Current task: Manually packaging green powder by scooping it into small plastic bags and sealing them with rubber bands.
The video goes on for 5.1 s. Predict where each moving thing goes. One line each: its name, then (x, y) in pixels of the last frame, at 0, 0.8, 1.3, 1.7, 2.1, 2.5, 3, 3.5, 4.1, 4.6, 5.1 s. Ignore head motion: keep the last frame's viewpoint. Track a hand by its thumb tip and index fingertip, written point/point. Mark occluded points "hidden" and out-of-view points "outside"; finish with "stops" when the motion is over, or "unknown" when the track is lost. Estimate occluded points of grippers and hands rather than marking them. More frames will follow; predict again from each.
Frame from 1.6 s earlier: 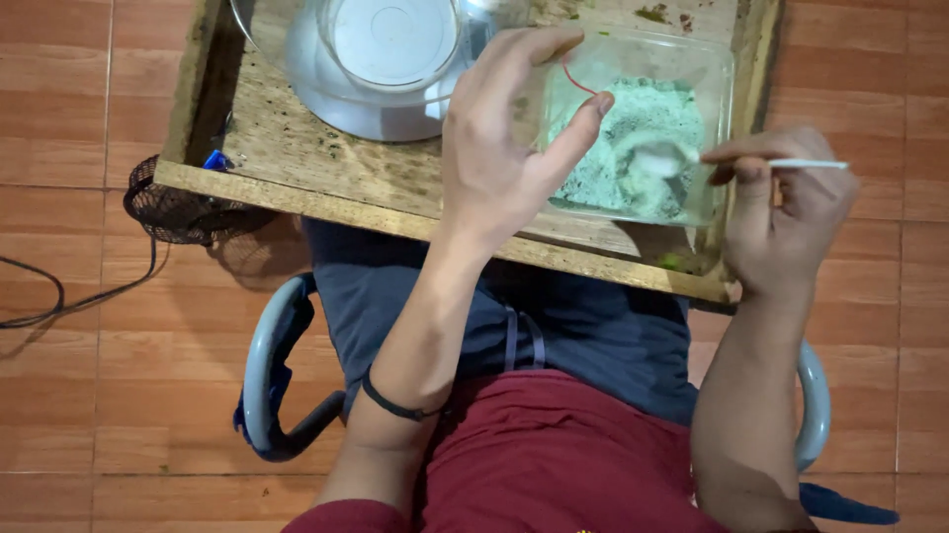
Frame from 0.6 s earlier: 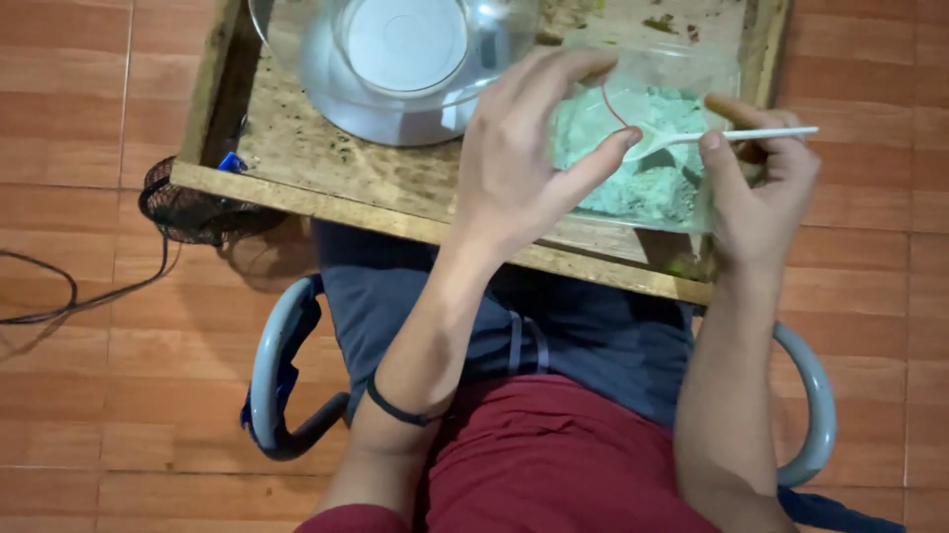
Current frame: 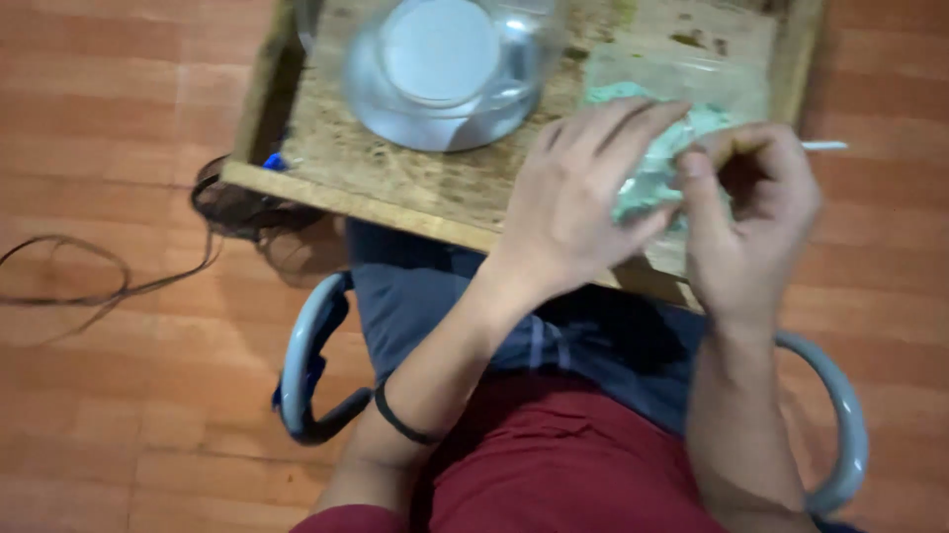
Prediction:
white plastic spoon: (727, 152) (718, 148) (706, 146) (717, 149) (710, 154) (740, 157) (745, 148) (847, 137) (743, 149) (848, 164) (806, 175)
small clear zip bag with red strip: (660, 166) (674, 142) (655, 141) (673, 139) (667, 139) (668, 146) (583, 135) (574, 159) (587, 153) (606, 153) (614, 161)
small black wire fan: (249, 201) (241, 199) (166, 195) (178, 197) stops
left hand: (666, 204)/(681, 112) (275, 189)/(195, 92) (159, 176)/(21, 190) (101, 123)/outside (686, 199)/(665, 90) (694, 170)/(693, 93) (621, 161)/(607, 85) (608, 196)/(597, 117) (617, 194)/(610, 112) (633, 191)/(628, 109) (635, 203)/(638, 127)
right hand: (696, 149)/(708, 162) (727, 151)/(742, 167) (706, 146)/(723, 167) (722, 143)/(735, 163) (715, 148)/(728, 167) (700, 155)/(704, 164) (772, 159)/(774, 135) (830, 115)/(801, 129) (724, 135)/(709, 145) (831, 141)/(798, 162) (792, 161)/(765, 160)

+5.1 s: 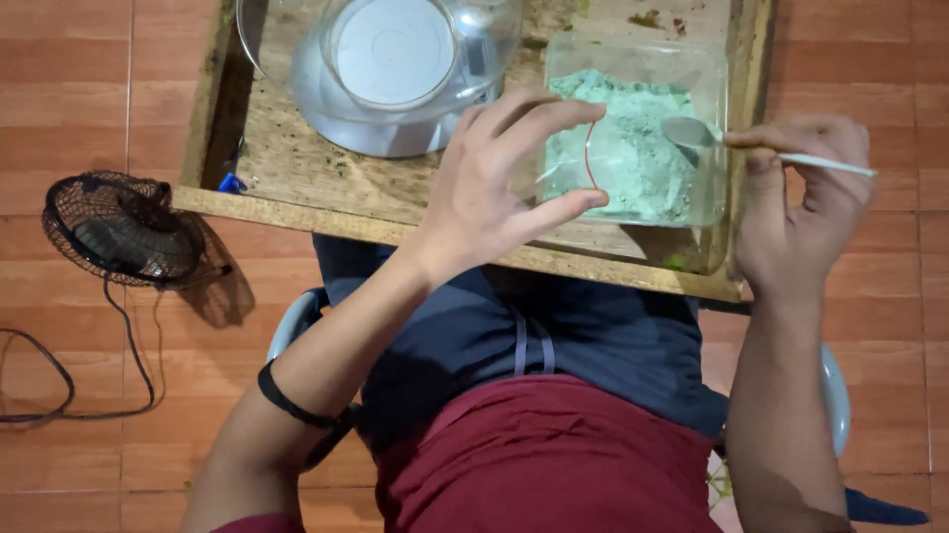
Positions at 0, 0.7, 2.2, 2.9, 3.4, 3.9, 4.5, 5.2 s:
white plastic spoon: (771, 152) (769, 134) (761, 115) (915, 44) (858, 79) (745, 113) (749, 113) (892, 64)
small clear zip bag with red strip: (578, 155) (580, 152) (589, 124) (656, 111) (628, 108) (612, 110) (621, 100) (655, 118)
left hand: (603, 197)/(599, 118) (605, 187)/(597, 111) (638, 145)/(595, 62) (695, 144)/(661, 71) (673, 127)/(642, 54) (660, 129)/(614, 63) (660, 115)/(633, 58) (699, 146)/(665, 80)
right hand: (756, 141)/(730, 140) (788, 116)/(758, 127) (770, 95)/(736, 106) (946, 18)/(892, 31) (870, 54)/(826, 68) (749, 98)/(720, 106) (766, 92)/(732, 107) (945, 38)/(868, 57)

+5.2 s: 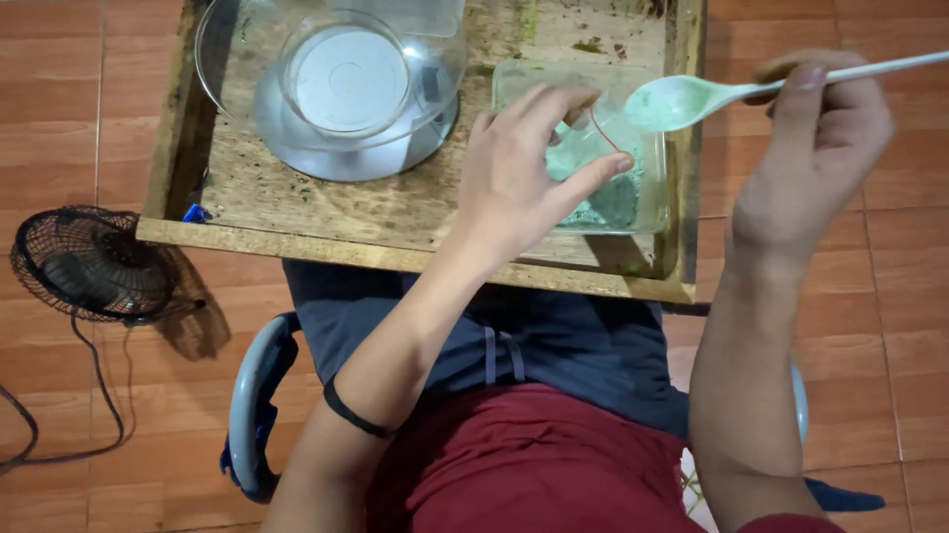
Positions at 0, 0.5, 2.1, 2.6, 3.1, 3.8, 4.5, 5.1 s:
white plastic spoon: (786, 83) (743, 104) (659, 156) (659, 156) (659, 156) (662, 156) (647, 183) (666, 180)
small clear zip bag with red strip: (589, 136) (581, 141) (599, 140) (603, 140) (606, 132) (553, 140) (547, 155) (540, 141)
left hand: (627, 160)/(596, 102) (619, 154)/(586, 97) (632, 179)/(621, 123) (638, 182)/(630, 120) (645, 167)/(632, 101) (585, 153)/(564, 104) (580, 178)/(553, 119) (571, 170)/(543, 112)
right hand: (819, 60)/(765, 77) (726, 103)/(687, 100) unknown

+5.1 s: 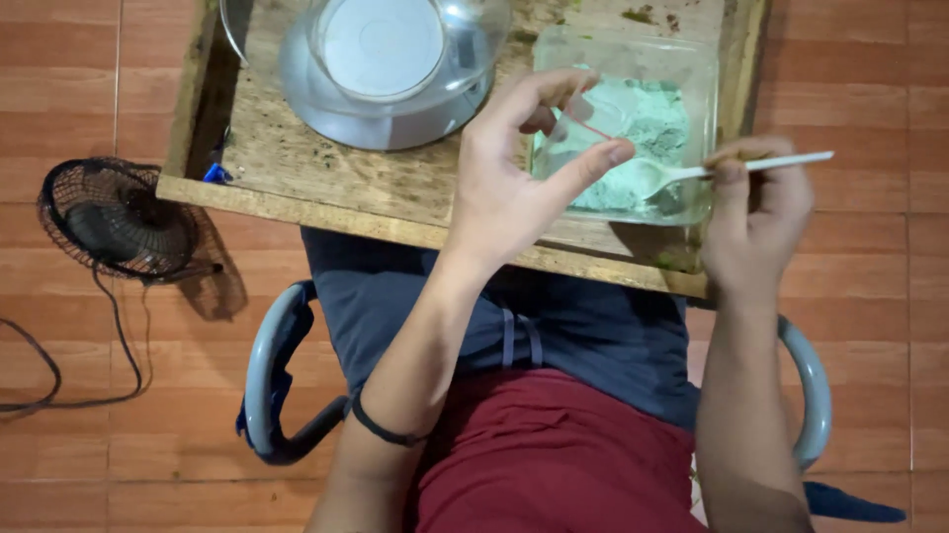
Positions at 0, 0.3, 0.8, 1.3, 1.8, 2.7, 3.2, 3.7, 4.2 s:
white plastic spoon: (722, 169) (752, 151) (731, 147) (759, 142) (745, 141) (882, 74) (720, 106) (732, 68) outside
small clear zip bag with red strip: (586, 118) (580, 123) (582, 121) (578, 118) (603, 125) (658, 104) (625, 84) (611, 89) (635, 91)
left hand: (618, 152)/(592, 86) (615, 149)/(591, 86) (607, 145)/(580, 88) (603, 146)/(578, 95) (627, 148)/(608, 89) (694, 135)/(668, 62) (651, 108)/(628, 51) (634, 119)/(609, 57) (664, 120)/(637, 50)
right hand: (738, 156)/(720, 167) (767, 138)/(740, 143) (739, 124)/(712, 141) (782, 123)/(750, 142) (783, 122)/(752, 133) (919, 84)/(839, 74) (709, 94)/(691, 102) (730, 52)/(725, 63) outside

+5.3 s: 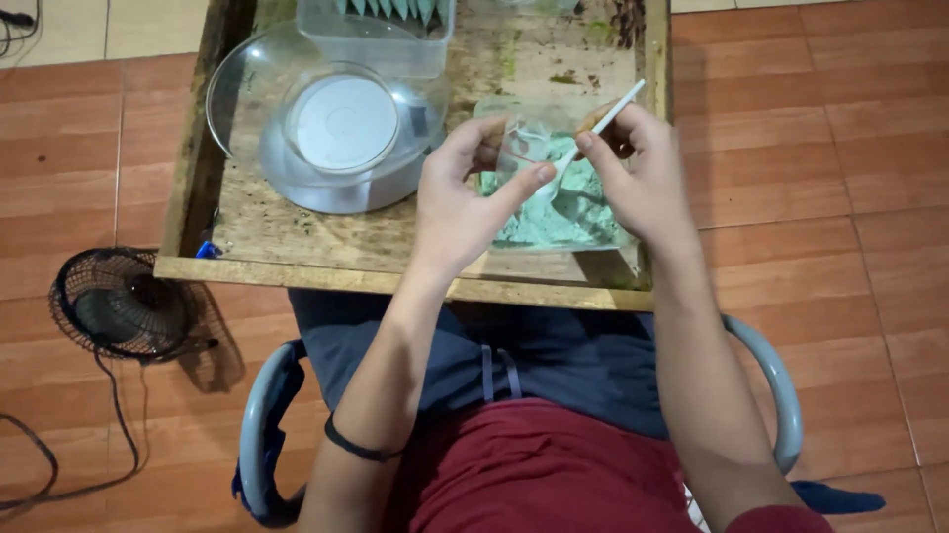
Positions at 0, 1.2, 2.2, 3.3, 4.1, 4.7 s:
white plastic spoon: (589, 136) (671, 101) (695, 65) (640, 131) (703, 74) (626, 126)
small clear zip bag with red strip: (525, 151) (545, 140) (553, 152) (523, 143) (544, 143) (528, 139)
left hand: (547, 168)/(521, 123) (566, 163)/(540, 110) (577, 173)/(549, 118) (545, 165)/(516, 114) (569, 165)/(540, 109) (553, 162)/(524, 115)
right hand: (581, 134)/(581, 140) (679, 91)/(672, 89) (715, 40)/(692, 53) (649, 116)/(640, 124) (750, 78)/(727, 75) (633, 114)/(622, 117)

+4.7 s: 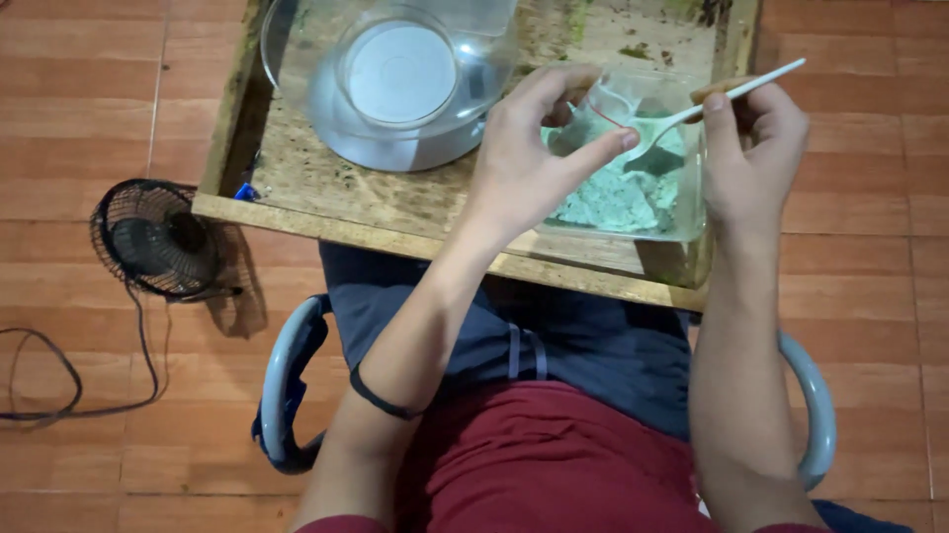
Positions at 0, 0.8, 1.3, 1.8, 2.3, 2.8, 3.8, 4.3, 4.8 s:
white plastic spoon: (704, 107) (776, 68) (722, 101) (724, 117) (826, 61) (833, 62) (818, 52) (783, 61) (712, 127)
small clear zip bag with red strip: (605, 107) (614, 128) (608, 115) (610, 113) (627, 117) (622, 114) (609, 111) (627, 106) (612, 114)
left hand: (631, 135)/(603, 79) (650, 148)/(631, 86) (635, 136)/(610, 74) (632, 139)/(608, 82) (650, 143)/(629, 84) (647, 138)/(626, 80) (635, 135)/(608, 63) (656, 131)/(631, 47) (642, 129)/(613, 47)
right hand: (716, 94)/(701, 96) (787, 53)/(760, 52) (719, 91)/(709, 88) (727, 108)/(715, 107) (878, 41)/(833, 46) (876, 44)/(843, 41) (856, 32)/(819, 59) (779, 55)/(747, 53) (720, 116)/(703, 115)

